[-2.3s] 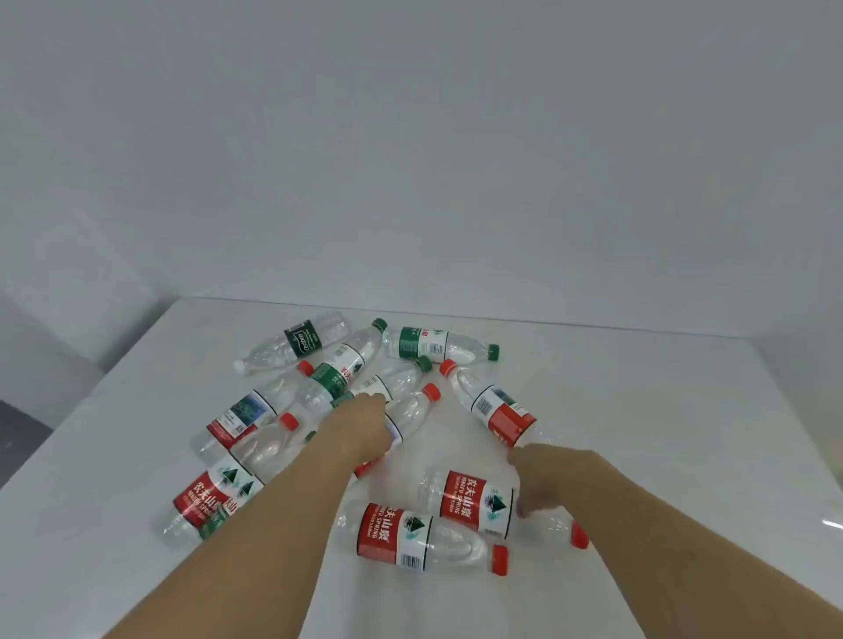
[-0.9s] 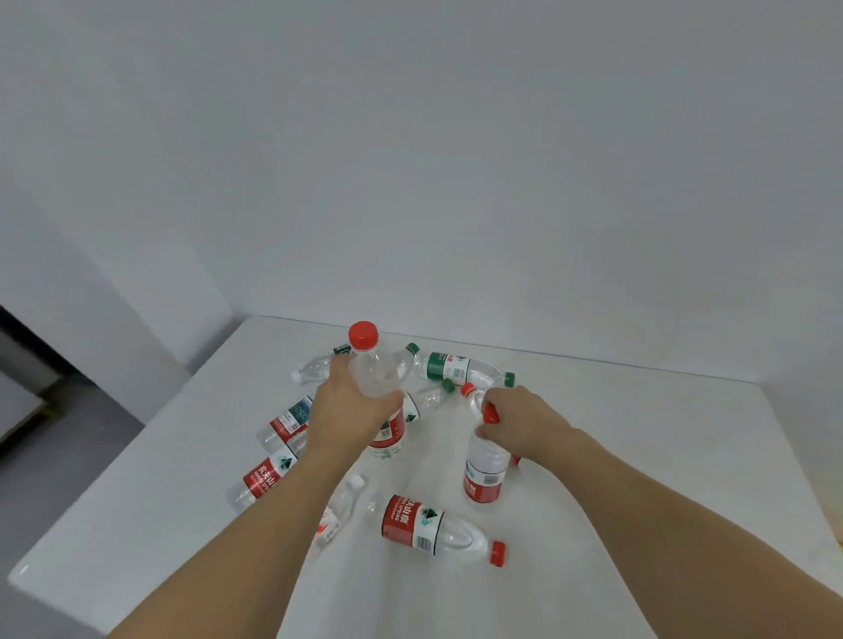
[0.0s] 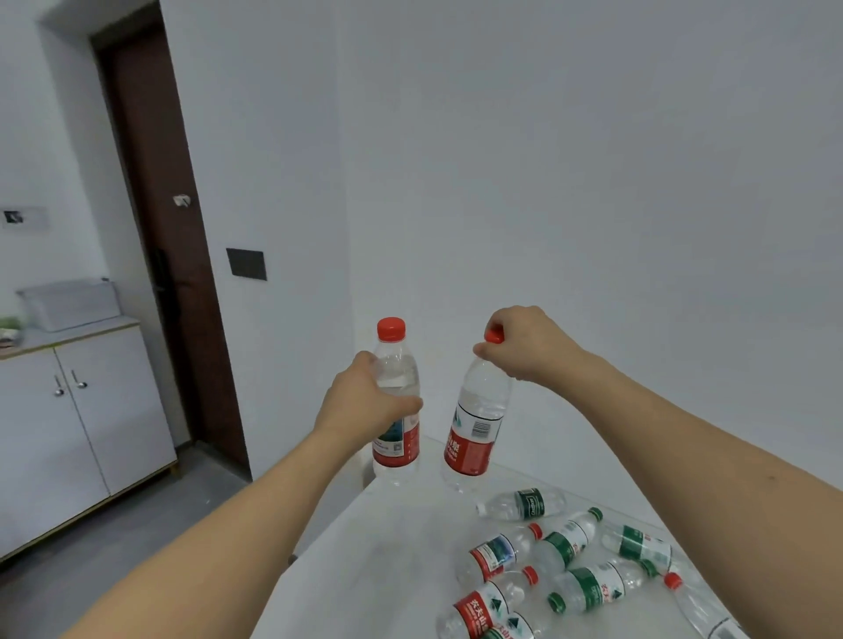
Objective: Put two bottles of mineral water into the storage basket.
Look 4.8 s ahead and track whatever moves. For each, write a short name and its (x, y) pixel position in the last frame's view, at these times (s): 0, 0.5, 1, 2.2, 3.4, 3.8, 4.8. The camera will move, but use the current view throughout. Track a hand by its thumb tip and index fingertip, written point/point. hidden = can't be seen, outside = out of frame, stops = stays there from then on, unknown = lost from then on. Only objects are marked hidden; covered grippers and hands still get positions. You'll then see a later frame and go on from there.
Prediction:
red-capped water bottle with blue picture label: (395, 402) (258, 340) (171, 303) (40, 254) (53, 229) (53, 235) (77, 286)
red-capped water bottle with red label: (478, 412) (331, 354) (235, 318) (96, 273) (88, 242) (83, 238) (92, 283)
left hand: (418, 400)/(389, 367) (291, 344)/(271, 319) (205, 311)/(189, 293) (76, 263)/(64, 253) (75, 236)/(65, 229) (68, 243)/(56, 237) (85, 292)/(79, 290)
right hand: (478, 344)/(491, 346) (327, 304)/(340, 304) (230, 282)/(242, 280) (93, 250)/(102, 246) (88, 229)/(92, 225) (82, 226)/(86, 223) (86, 271)/(88, 270)

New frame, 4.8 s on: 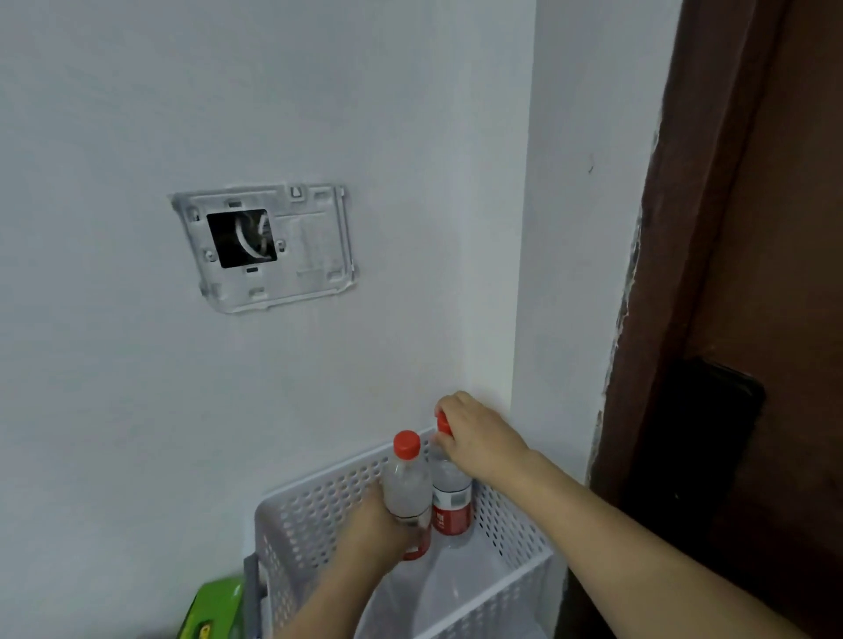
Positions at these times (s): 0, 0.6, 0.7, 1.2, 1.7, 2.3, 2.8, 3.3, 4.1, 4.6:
red-capped water bottle with blue picture label: (408, 498) (410, 487) (411, 489) (410, 492) (366, 633) (366, 633) hidden hidden hidden hidden
left hand: (429, 526)/(408, 496) (428, 525)/(420, 504) (432, 532)/(422, 509) (426, 539)/(421, 517) (431, 470)/(413, 416) unknown
right hand: (436, 431)/(438, 416) (440, 431)/(439, 397) (442, 432)/(441, 396) (445, 436)/(453, 396) (568, 502)/(597, 424) unknown

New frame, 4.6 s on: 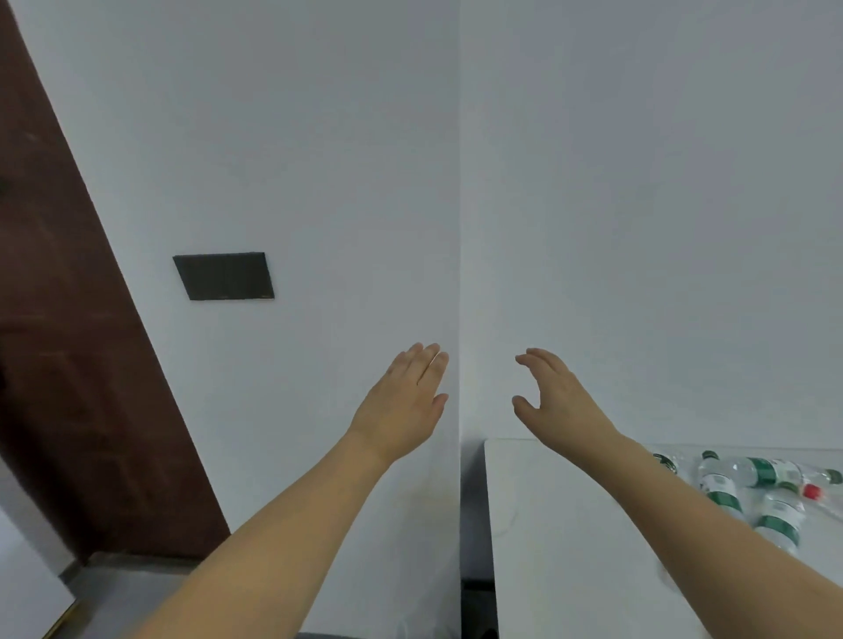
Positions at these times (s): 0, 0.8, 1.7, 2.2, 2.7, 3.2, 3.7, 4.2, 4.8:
white-capped clear water bottle: hidden outside outside outside outside outside outside outside (613, 543)
red-capped water bottle with red label: hidden outside outside outside outside outside outside outside (555, 452)
left hand: (442, 391)/(439, 350) (707, 421)/(675, 381) outside outside outside/(830, 629) outside outside outside (575, 433)/(565, 432)
right hand: (517, 396)/(519, 355) (829, 435)/(805, 393) outside outside outside outside outside outside (626, 396)/(631, 409)

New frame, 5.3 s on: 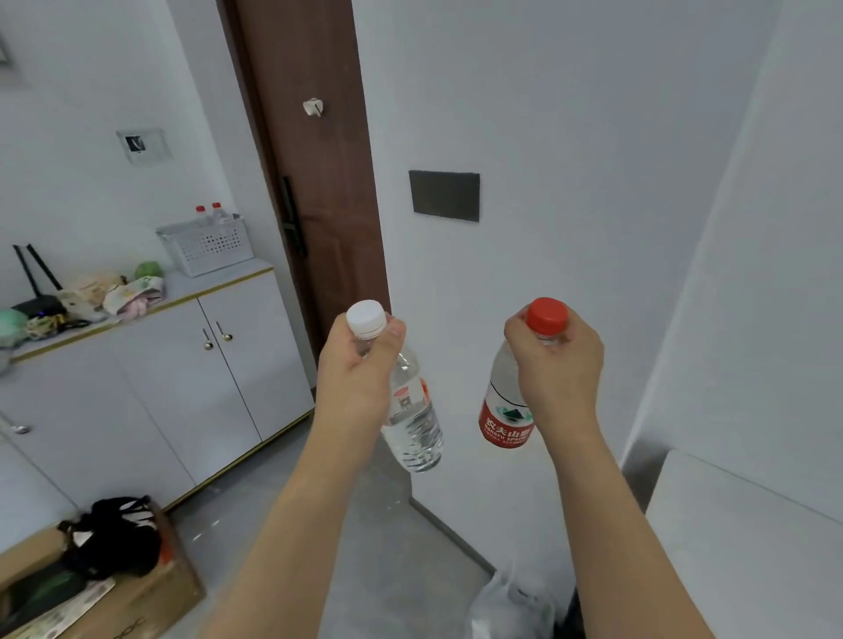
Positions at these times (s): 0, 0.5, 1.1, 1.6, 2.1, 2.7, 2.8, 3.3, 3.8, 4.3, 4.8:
white-capped clear water bottle: (402, 393) (176, 286) (166, 249) (154, 222) (129, 192) (157, 191) (162, 197) (174, 230) stops
red-capped water bottle with red label: (516, 379) (269, 289) (222, 241) (200, 218) (167, 187) (181, 190) (182, 199) (192, 225) stops
left hand: (400, 314)/(397, 317) (200, 244)/(202, 241) (174, 226)/(176, 224) (153, 202)/(155, 206) (125, 177)/(127, 178) (153, 179)/(153, 180) (159, 185)/(159, 187) (173, 218)/(168, 224) (176, 218)/(171, 216) stops
right hand: (514, 321)/(520, 334) (302, 248)/(301, 258) (238, 216)/(240, 222) (214, 202)/(216, 205) (183, 173)/(185, 177) (180, 177)/(184, 181) (176, 186)/(181, 190) (180, 213)/(189, 220) stops

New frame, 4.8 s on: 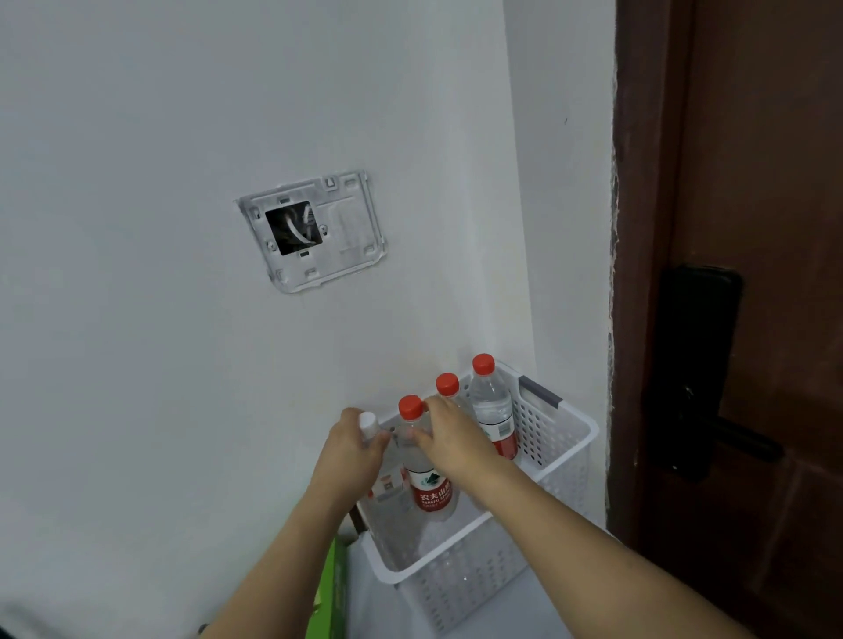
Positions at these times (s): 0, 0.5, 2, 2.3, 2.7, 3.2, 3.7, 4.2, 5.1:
white-capped clear water bottle: (385, 485) (349, 448) hidden hidden hidden hidden hidden hidden hidden
red-capped water bottle with red label: (424, 461) (431, 486) stops
left hand: (385, 428)/(373, 420) (451, 392)/(438, 362) unknown
right hand: (407, 425)/(420, 406) (537, 428)/(554, 384) unknown

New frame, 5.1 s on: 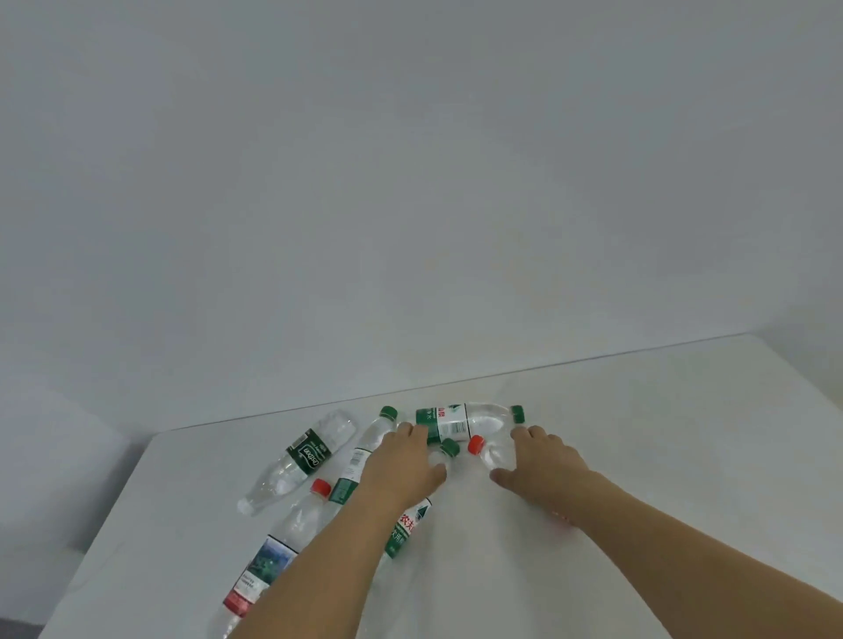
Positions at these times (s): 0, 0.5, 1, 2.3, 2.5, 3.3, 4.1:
red-capped water bottle with red label: (529, 476) (547, 476) (547, 485) hidden hidden hidden hidden
left hand: (444, 462)/(425, 431) (453, 474)/(432, 447) (458, 477)/(433, 451) unknown
right hand: (491, 467)/(515, 431) (487, 465)/(504, 446) (487, 479)/(503, 453) unknown

